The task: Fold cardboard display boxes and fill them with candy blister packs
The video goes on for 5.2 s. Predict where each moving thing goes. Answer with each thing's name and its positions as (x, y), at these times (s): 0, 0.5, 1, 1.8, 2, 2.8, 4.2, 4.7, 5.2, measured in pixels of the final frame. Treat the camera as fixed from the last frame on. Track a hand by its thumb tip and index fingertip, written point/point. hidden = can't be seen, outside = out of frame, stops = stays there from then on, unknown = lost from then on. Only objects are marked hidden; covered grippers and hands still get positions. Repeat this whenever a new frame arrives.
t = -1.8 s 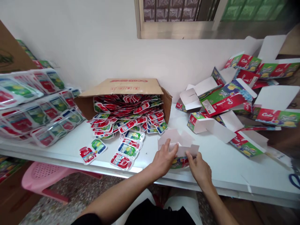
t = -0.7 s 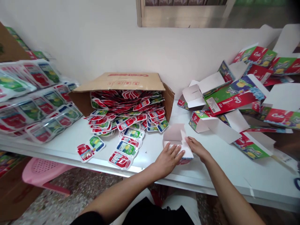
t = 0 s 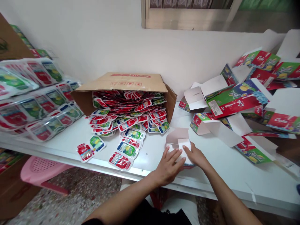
red and green display box: (179, 150) (178, 153) (182, 156) (179, 160) (178, 162) (174, 140) (249, 42) (208, 67) (208, 67)
left hand: (179, 168)/(183, 159) (173, 147)/(167, 136) (174, 150)/(169, 136) (174, 165)/(166, 142) (174, 163)/(166, 143) (160, 170)/(161, 158) (165, 159)/(165, 151) stops
right hand: (184, 145)/(187, 142) (185, 151)/(187, 147) (197, 134)/(190, 135) (181, 154)/(179, 142) (180, 156)/(178, 142) (184, 194)/(179, 194) (285, 37)/outside (174, 120)/(176, 113) (178, 123)/(176, 123)

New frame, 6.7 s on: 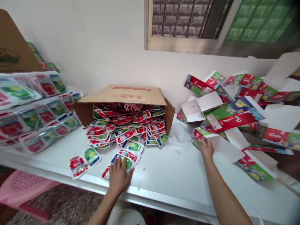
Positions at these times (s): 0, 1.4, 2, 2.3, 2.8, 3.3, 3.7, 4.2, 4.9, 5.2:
red and green display box with white lid: (206, 139) (185, 152) stops
bunch of red and green candy packs: (117, 169) (125, 169) (135, 173) (128, 179) (126, 186) (135, 177) (134, 179) (128, 186) (128, 181) (128, 178)
left hand: (130, 169)/(125, 159) (129, 166)/(120, 158) (126, 172)/(128, 167) (122, 177)/(126, 176) (121, 183)/(124, 179) (129, 178)/(130, 170) (127, 177)/(120, 163) (123, 185)/(125, 180) (119, 182)/(121, 178) (119, 181)/(120, 170)
right hand: (201, 139)/(203, 139) (178, 176)/(172, 168) (141, 169)/(139, 170) (135, 175)/(134, 178) (135, 153)/(141, 148) (148, 158)/(146, 156) (143, 170)/(141, 167) (139, 162)/(141, 154) (132, 164)/(137, 165) (133, 166)/(137, 168)

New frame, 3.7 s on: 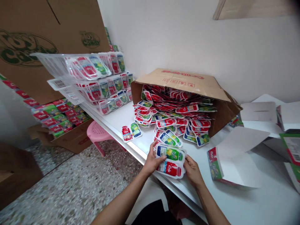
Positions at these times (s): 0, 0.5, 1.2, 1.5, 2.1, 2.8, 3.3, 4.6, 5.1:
bunch of red and green candy packs: (170, 161) (165, 164) (163, 160) (166, 158) (165, 161) (162, 165) (160, 163) (162, 164) (164, 162)
left hand: (166, 157)/(159, 142) (162, 162)/(163, 159) (158, 158)/(160, 155) (159, 157)/(160, 148) (157, 160)/(158, 159) (157, 160)/(157, 159) (154, 158)/(152, 143) (157, 157)/(155, 158) (159, 159)/(158, 145)
right hand: (182, 159)/(177, 153) (173, 148)/(176, 141) (169, 148)/(173, 150) (174, 151)/(176, 154) (175, 154)/(174, 155) (178, 143)/(179, 145) (171, 140)/(175, 148) (171, 139)/(168, 138) (183, 126)/(180, 122)

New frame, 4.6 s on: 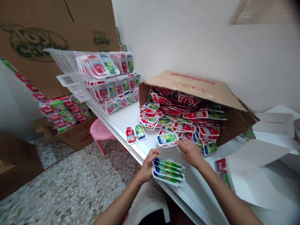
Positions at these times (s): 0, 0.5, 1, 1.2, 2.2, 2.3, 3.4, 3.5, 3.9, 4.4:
bunch of red and green candy packs: (168, 172) (171, 170) (175, 172) (174, 170) (173, 169) (172, 170) (173, 166) stops
left hand: (163, 164)/(162, 165) (166, 166)/(164, 150) (170, 165)/(169, 164) (169, 166)/(170, 159) (169, 166)/(168, 154) (169, 165)/(168, 163) (169, 161)/(167, 158) (169, 162)/(167, 159) (168, 164)/(167, 150) (169, 164)/(167, 161)
right hand: (179, 145)/(175, 143) (191, 132)/(188, 128) (186, 162)/(179, 163) (187, 142)/(183, 141) (178, 127)/(178, 126) unknown

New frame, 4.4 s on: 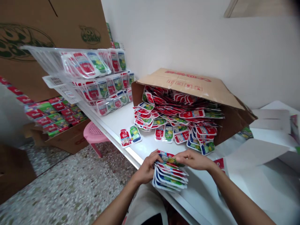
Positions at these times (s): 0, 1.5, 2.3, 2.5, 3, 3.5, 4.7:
bunch of red and green candy packs: (171, 172) (169, 172) (173, 173) (174, 172) (175, 173) (183, 178) (182, 173)
left hand: (165, 169)/(163, 166) (164, 167)/(164, 162) (169, 169)/(170, 160) (169, 166)/(168, 163) (168, 170)/(167, 164) (177, 172)/(176, 168) (180, 165)/(176, 157)
right hand: (177, 157)/(172, 161) (180, 162)/(176, 164) (179, 149)/(178, 153) (175, 154)/(176, 161) (204, 152)/(207, 145) (190, 161)/(193, 167) (197, 171)/(193, 161)

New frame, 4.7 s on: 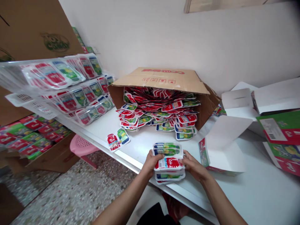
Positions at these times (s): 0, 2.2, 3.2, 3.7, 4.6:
red and green display box with white lid: (219, 150) (223, 142) (226, 141) (223, 144) (222, 150)
bunch of red and green candy packs: (169, 162) (222, 148) (225, 146) (222, 149) (222, 154)
left hand: (165, 155)/(163, 150) (223, 163)/(221, 157) (226, 165)/(218, 160) (219, 162)/(219, 159) (212, 137)/(211, 136)
right hand: (180, 157)/(178, 150) (225, 144)/(229, 141) (232, 144)/(226, 137) (225, 142)/(221, 138) (228, 153)/(220, 140)

